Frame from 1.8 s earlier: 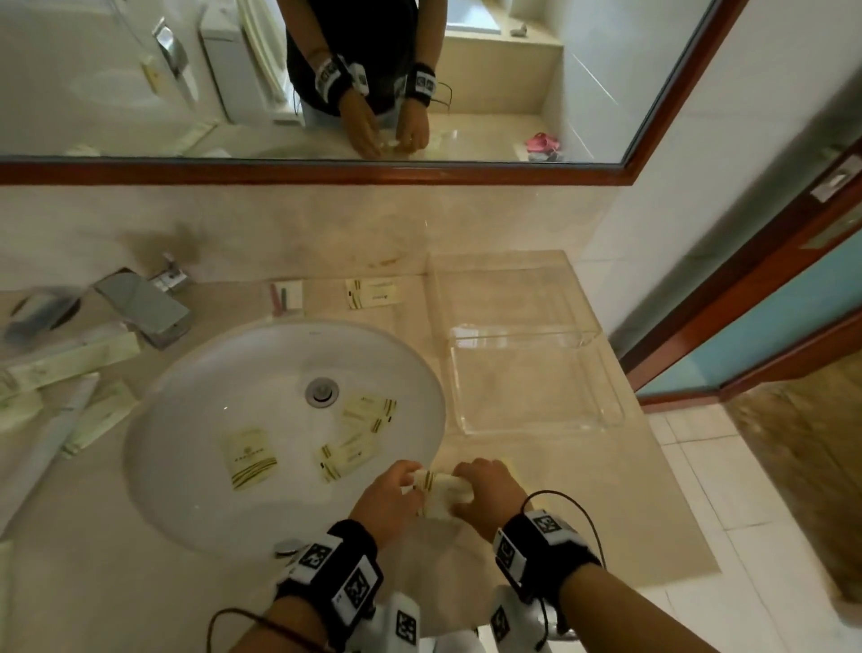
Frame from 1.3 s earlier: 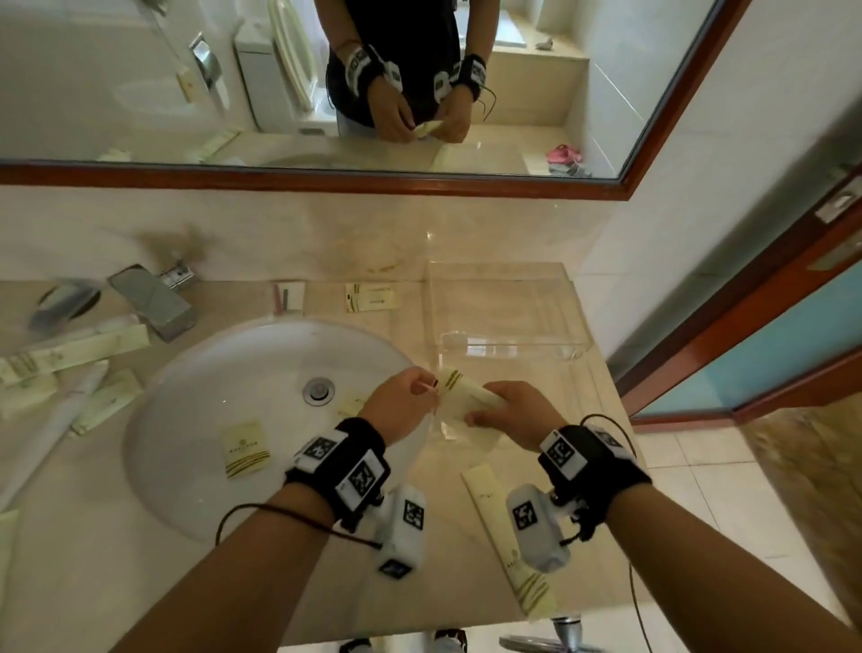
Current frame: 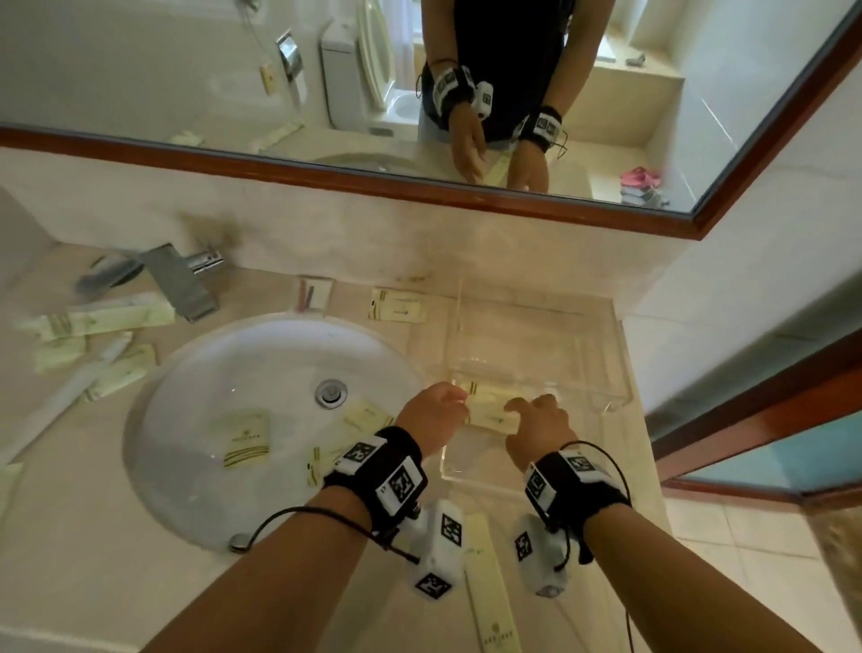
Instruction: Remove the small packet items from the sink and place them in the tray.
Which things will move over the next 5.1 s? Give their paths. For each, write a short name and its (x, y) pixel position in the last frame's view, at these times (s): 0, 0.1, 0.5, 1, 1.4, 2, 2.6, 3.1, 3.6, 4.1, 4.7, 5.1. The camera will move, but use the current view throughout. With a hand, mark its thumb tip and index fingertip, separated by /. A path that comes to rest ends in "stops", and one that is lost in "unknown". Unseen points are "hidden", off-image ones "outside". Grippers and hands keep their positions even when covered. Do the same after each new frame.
small pale yellow packet: (493, 408) (489, 404) (475, 399) (475, 399) (475, 399) (475, 399) (475, 399) (475, 399) (475, 399) (475, 399) hidden hidden
small pale yellow packet: (121, 372) (121, 372) (121, 372) (121, 372) (118, 377) (73, 401) (375, 395) (497, 416) (496, 405) stops
left hand: (465, 405)/(470, 399) (457, 408)/(462, 400) (362, 408)/(372, 400) (55, 452)/(68, 443) (6, 440)/(27, 435) (21, 408)/(40, 404) (353, 402)/(366, 395) (455, 418)/(465, 412) (459, 422)/(468, 412) (416, 430)/(431, 424) (259, 448)/(268, 451) (253, 451)/(257, 455)
right hand: (514, 435)/(510, 403) (494, 445)/(482, 411) (458, 409)/(454, 397) (138, 433)/(135, 429) (124, 386)/(135, 354) (119, 393)/(119, 390) (398, 412)/(408, 404) (530, 429)/(534, 426) (513, 405)/(524, 407) (493, 415)/(493, 415) (329, 453)/(338, 441) (340, 477)/(346, 455)

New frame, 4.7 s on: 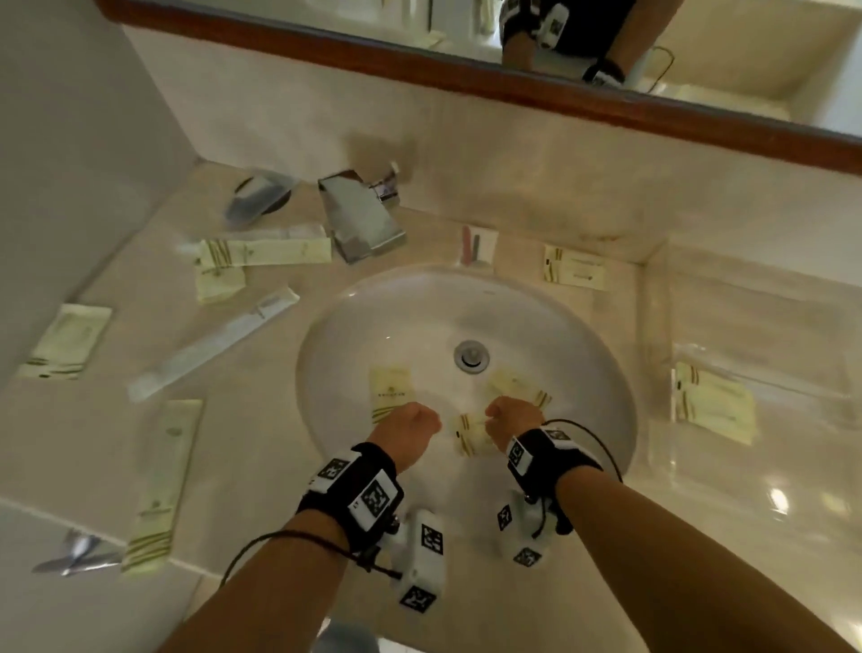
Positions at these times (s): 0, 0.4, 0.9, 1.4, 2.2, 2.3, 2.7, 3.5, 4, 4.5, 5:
small pale yellow packet: (475, 434) (463, 438) (449, 443) (482, 376) (720, 403) (718, 401) (711, 401) (724, 399) stops
small pale yellow striped packet: (391, 392) (391, 392) (391, 392) (391, 392) (391, 392) (391, 392) (391, 392) (391, 392) (395, 402) (386, 389) (582, 368)
left hand: (438, 416)/(438, 418) (429, 418)/(432, 422) (426, 401)/(428, 400) (484, 385)/(481, 381) (723, 424)/(711, 400) (730, 424)/(710, 395) (741, 416)/(697, 383) (382, 386)/(384, 381) (325, 367)/(332, 360) (341, 372)/(344, 361) (563, 380)/(560, 369)
right hand: (490, 425)/(492, 412) (492, 450)/(490, 426) (468, 445)/(478, 392) (481, 403)/(484, 395) (742, 403)/(741, 413) (731, 402)/(735, 408) (733, 394)/(770, 405) (437, 380)/(441, 382) (388, 403)/(411, 364) (396, 379)/(414, 353) (612, 370)/(604, 374)

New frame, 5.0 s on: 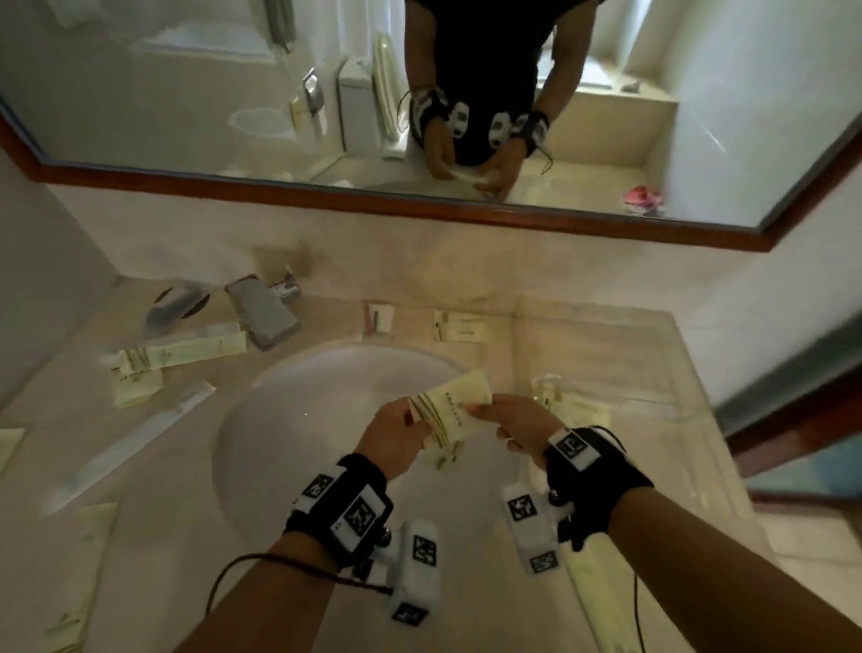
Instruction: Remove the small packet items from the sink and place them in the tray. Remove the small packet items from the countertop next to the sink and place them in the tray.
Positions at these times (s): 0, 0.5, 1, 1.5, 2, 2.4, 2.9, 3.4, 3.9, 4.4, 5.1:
small pale yellow striped packet: (451, 408) (645, 438) (644, 430) (640, 433) (640, 433) (640, 433) (640, 433) (640, 433) (640, 433) hidden hidden
small pale yellow packet: (444, 452) (444, 452) (444, 452) (444, 452) (444, 452) (420, 439) (400, 448) (481, 424) (669, 453) (647, 426) (647, 426)
left hand: (433, 421)/(436, 413) (614, 441)/(610, 428) (617, 440)/(606, 420) (595, 434)/(597, 425) (432, 466)/(441, 466) (369, 471)/(375, 468) (364, 458)/(365, 442) (450, 410)/(452, 414) (638, 443)/(631, 444) (639, 442)/(620, 432) (532, 425)/(545, 416)
right hand: (471, 406)/(472, 410) (659, 448)/(665, 454) (669, 439)/(658, 441) (664, 429)/(653, 427) (468, 427)/(466, 431) (424, 453)/(430, 428) (402, 465)/(411, 451) (485, 435)/(496, 421) (676, 462)/(686, 467) (665, 439)/(650, 439) (619, 416)/(620, 421)

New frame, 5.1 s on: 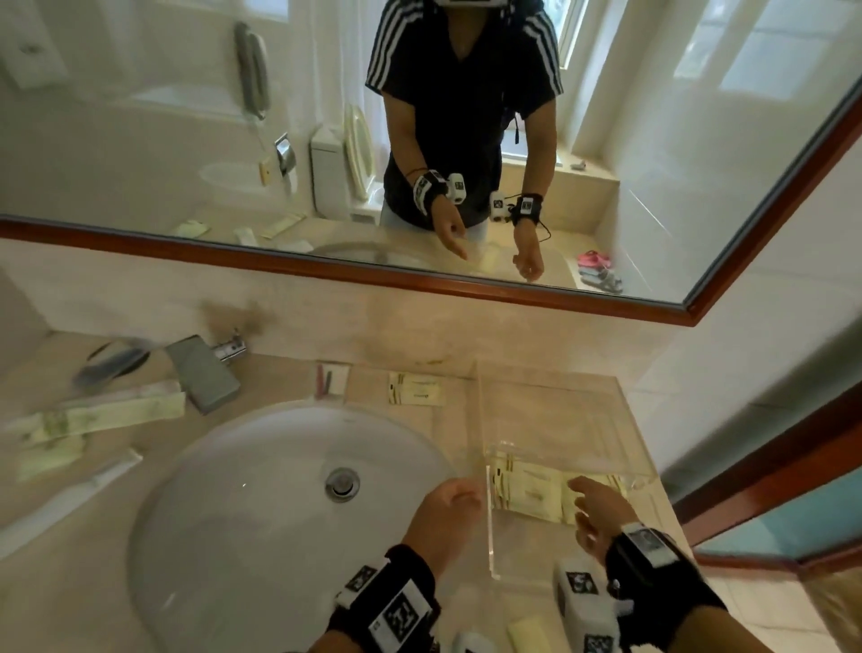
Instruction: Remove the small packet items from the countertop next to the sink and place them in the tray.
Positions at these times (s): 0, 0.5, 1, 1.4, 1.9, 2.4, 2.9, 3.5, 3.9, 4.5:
small pale yellow packet: (416, 390) (404, 388) (406, 399) (387, 417) (562, 522) (594, 501) (604, 501) stops
small pale yellow striped packet: (50, 458) (50, 458) (50, 458) (50, 458) (50, 458) (50, 458) (50, 458) (50, 458) (50, 458) (36, 438)
left hand: (479, 501)/(493, 491) (308, 436)/(319, 426) (285, 462)/(297, 452) (359, 449)/(360, 443) (557, 540)/(549, 527) (561, 529)/(552, 503) (515, 522)/(514, 503) (268, 480)/(274, 468) outside outside
right hand: (568, 488)/(569, 493) (391, 409)/(403, 386) (399, 410)/(412, 390) (388, 425)/(390, 422) (572, 523)/(568, 532) (609, 505)/(607, 508) (610, 505)/(632, 523) (316, 480)/(313, 484) (83, 488)/(80, 496) (24, 466)/(84, 415)

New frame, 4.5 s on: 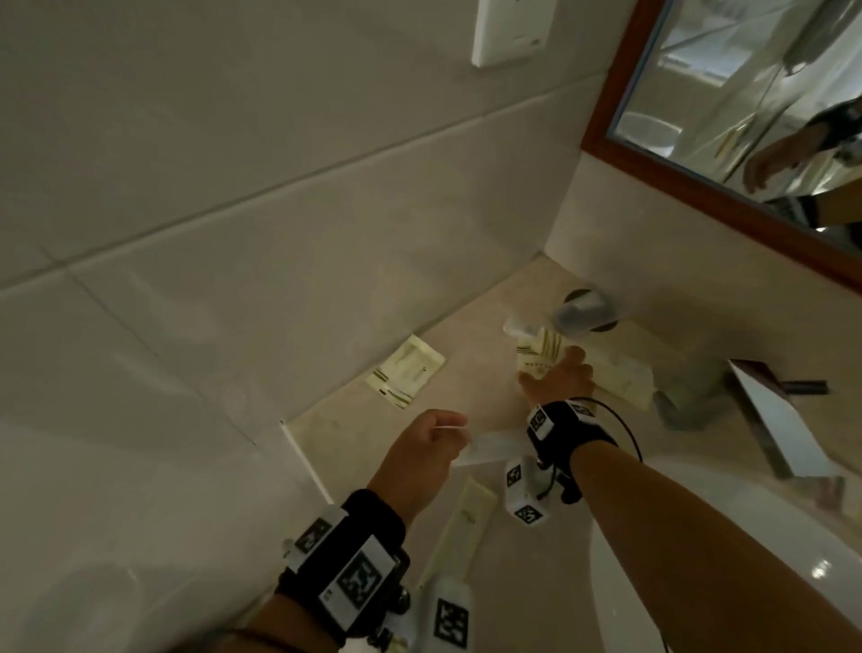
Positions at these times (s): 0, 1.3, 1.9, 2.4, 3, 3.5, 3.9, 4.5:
small pale yellow striped packet: (536, 359) outside outside outside outside stops
small pale yellow packet: (407, 370) (407, 370) (407, 370) (407, 370) (407, 370) (407, 370) (403, 366) (592, 406)
left hand: (465, 430)/(470, 418) outside outside outside outside (442, 432)/(444, 429) (342, 399)/(345, 385) (546, 404)/(526, 376)
right hand: (518, 377)/(567, 358) outside outside outside outside (491, 416)/(490, 420) (409, 370)/(435, 348) (607, 409)/(608, 418)

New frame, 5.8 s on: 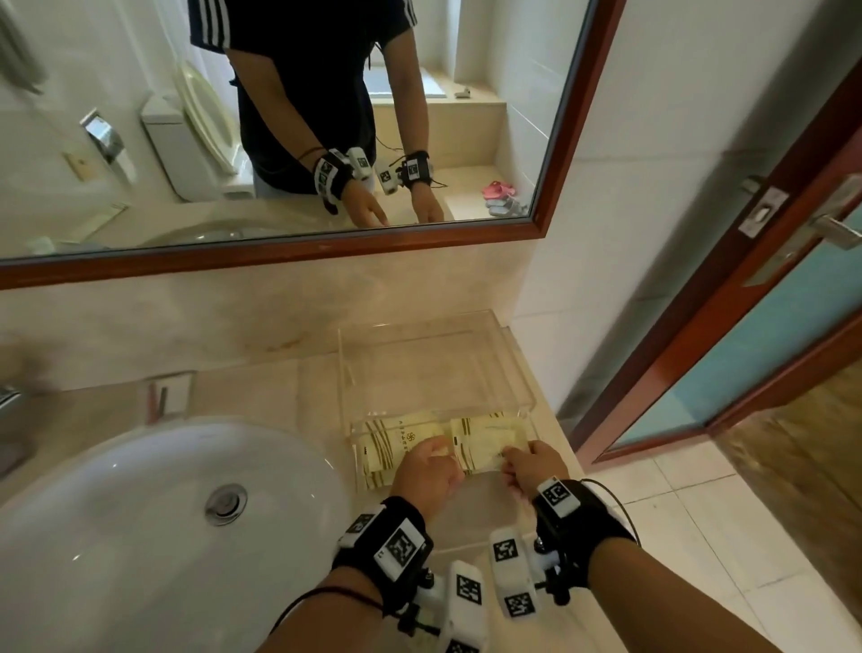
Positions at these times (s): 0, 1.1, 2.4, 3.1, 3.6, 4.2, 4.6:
long pale yellow packet: outside outside outside outside outside (258, 505) (453, 498)
left hand: (456, 467)/(455, 440) (452, 450)/(450, 433) outside outside outside (161, 542)/(154, 556) (392, 513)/(390, 485)
right hand: (507, 452)/(511, 458) (493, 453)/(499, 458) outside outside outside (312, 479)/(326, 482) (503, 502)/(502, 501)

